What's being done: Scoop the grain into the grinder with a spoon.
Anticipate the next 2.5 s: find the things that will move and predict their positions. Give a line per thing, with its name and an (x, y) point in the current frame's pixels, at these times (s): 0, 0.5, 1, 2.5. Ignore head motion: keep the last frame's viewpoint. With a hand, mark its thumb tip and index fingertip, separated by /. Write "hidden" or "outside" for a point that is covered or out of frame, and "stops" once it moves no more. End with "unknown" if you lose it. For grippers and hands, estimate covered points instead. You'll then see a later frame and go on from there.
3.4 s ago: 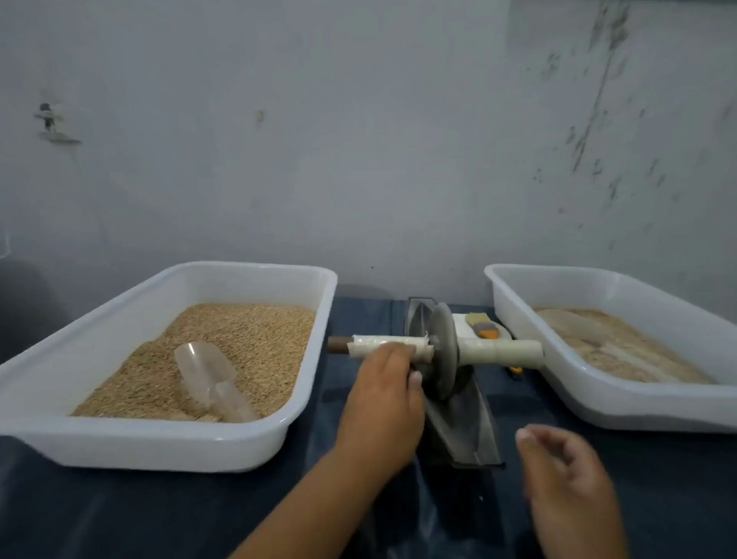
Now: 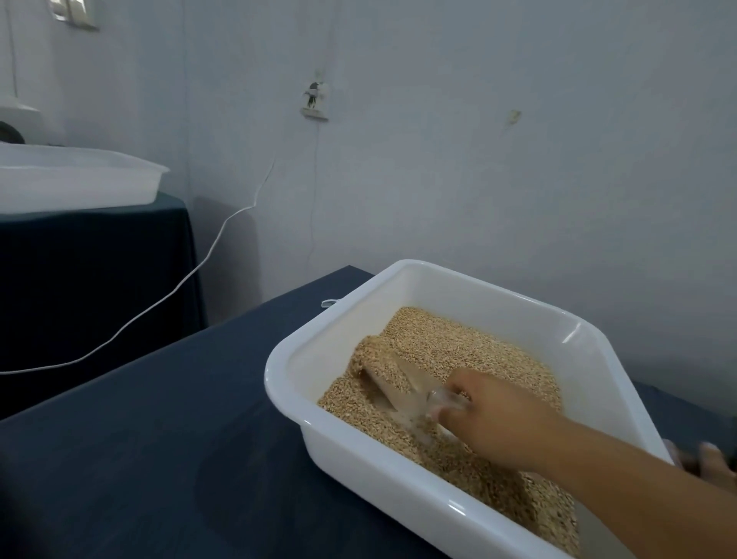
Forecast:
clear plastic scoop: (405, 392) (466, 339) outside outside
right hand: (428, 403)/(440, 406) (481, 365)/(487, 366) outside outside

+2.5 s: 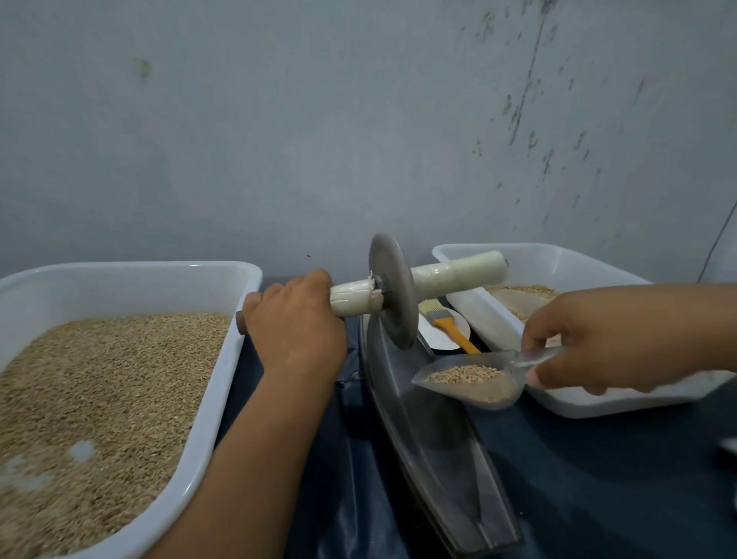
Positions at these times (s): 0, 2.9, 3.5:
clear plastic scoop: (481, 379) (295, 256) (544, 410)
metal grinding wheel with white handles: (393, 290) (445, 325) (391, 310)
left hand: (315, 310)/(324, 305) (376, 337)/(376, 324) (333, 326)/(331, 319)
right hand: (517, 374)/(529, 374) (295, 276)/(345, 260) (650, 458)/(597, 393)

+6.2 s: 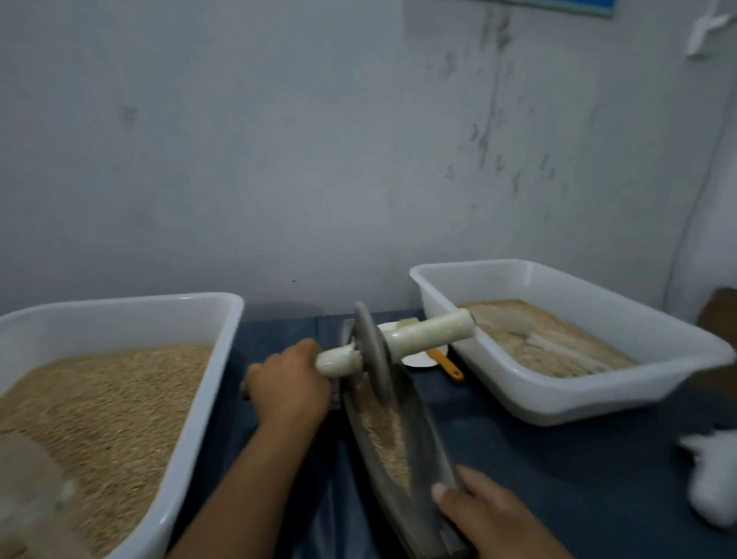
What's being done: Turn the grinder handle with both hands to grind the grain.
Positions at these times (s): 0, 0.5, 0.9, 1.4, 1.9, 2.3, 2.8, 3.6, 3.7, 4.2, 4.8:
metal grinding wheel with white handles: (373, 352) (370, 384) (365, 393) (367, 394) (367, 394) (367, 394) (362, 403) (357, 385) (367, 411) (360, 396) (375, 454)
boat-shaped metal grinder trough: (401, 449) (387, 469) (382, 461) (382, 461) (382, 461) (382, 461) (373, 460) (380, 477) stops
white plastic tub of grain: (92, 421) (92, 421) (92, 421) (92, 421) (49, 420) (22, 433) stops
left hand: (315, 368)/(315, 360) (307, 400)/(310, 390) (306, 412)/(307, 393) (256, 397)/(289, 405) (133, 402)/(183, 383) (237, 399)/(231, 376) (303, 430)/(310, 387) (314, 394)/(315, 384) (323, 385)/(308, 415) (312, 349)/(295, 392) (320, 403)/(291, 457)
right hand: (426, 482)/(414, 477) (413, 510)/(402, 504) (454, 472)/(447, 500) (466, 406)/(452, 414) (462, 397)/(458, 400) (409, 427)/(412, 424) (392, 489)/(371, 456) (379, 341)/(394, 367) (387, 357)/(403, 395) (376, 337)/(401, 376) (397, 384)/(419, 426)

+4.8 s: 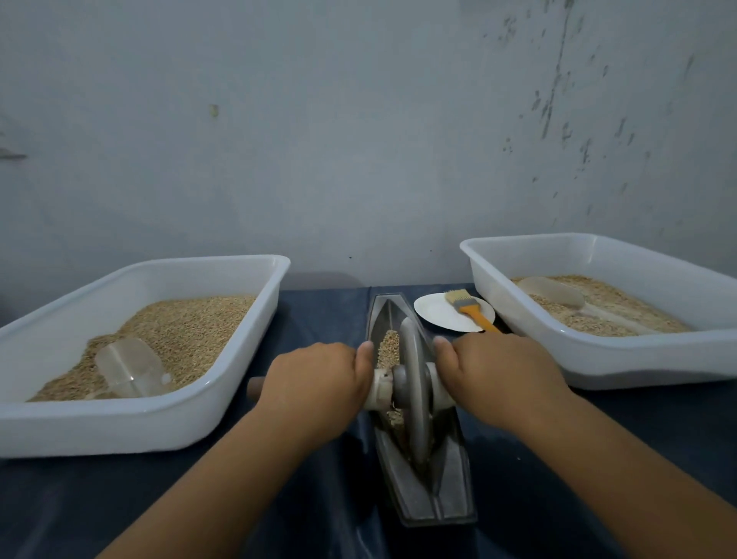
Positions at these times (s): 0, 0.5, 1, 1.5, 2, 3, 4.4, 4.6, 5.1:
metal grinding wheel with white handles: (413, 387) (399, 338) (408, 358) (422, 381) (398, 325) (414, 380) (400, 328) (414, 376) (402, 323)
left hand: (366, 339)/(342, 382) (348, 335)/(353, 311) (357, 322)/(342, 342) (348, 363)/(357, 347) (348, 323)/(349, 312) (355, 342)/(335, 377) (344, 325)/(347, 294) (354, 346)/(334, 366) (346, 305)/(339, 302)
right hand: (435, 329)/(456, 370) (423, 297)/(434, 319) (432, 317)/(440, 331) (467, 375)/(461, 361) (422, 298)/(439, 320) (442, 339)/(467, 365) (428, 299)/(443, 320) (446, 347)/(463, 348) (432, 294)/(445, 318)

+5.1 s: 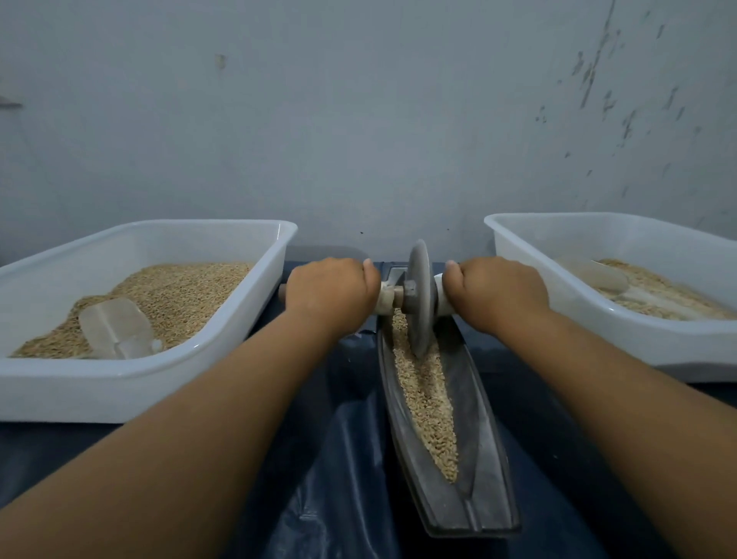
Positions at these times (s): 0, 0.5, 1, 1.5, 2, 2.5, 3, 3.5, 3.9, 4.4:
metal grinding wheel with white handles: (420, 297) (422, 311) (425, 328) (426, 322) (437, 360) (419, 306) (428, 352) (425, 333) (424, 337) (442, 367)

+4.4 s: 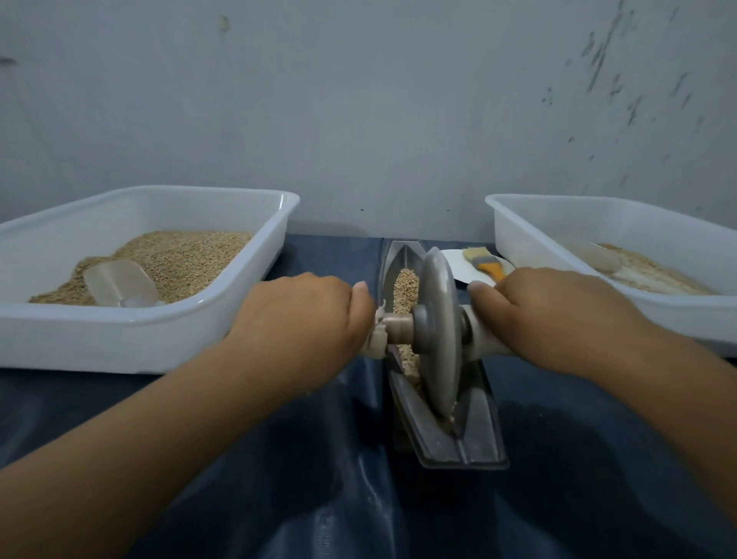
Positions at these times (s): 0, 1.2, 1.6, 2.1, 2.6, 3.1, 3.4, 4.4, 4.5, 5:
metal grinding wheel with white handles: (439, 330) (437, 327) (422, 282) (433, 324) (419, 281) (429, 329) (422, 285) (432, 330) (439, 335) (430, 297)
left hand: (354, 319)/(350, 300) (335, 320)/(355, 273) (337, 281)/(346, 251) (331, 324)/(348, 285) (341, 282)/(351, 247) (330, 322)/(332, 300) (340, 286)/(350, 252) (333, 314)/(326, 310) (345, 315)/(322, 326) (342, 282)/(357, 252)
right hand: (478, 286)/(508, 308) (488, 285)/(510, 323) (475, 279)/(469, 256) (475, 290)/(503, 310) (466, 260)/(477, 270) (468, 272)/(496, 317) (471, 257)/(485, 272) (474, 283)/(501, 325) (481, 285)/(509, 331) (473, 271)/(475, 279)

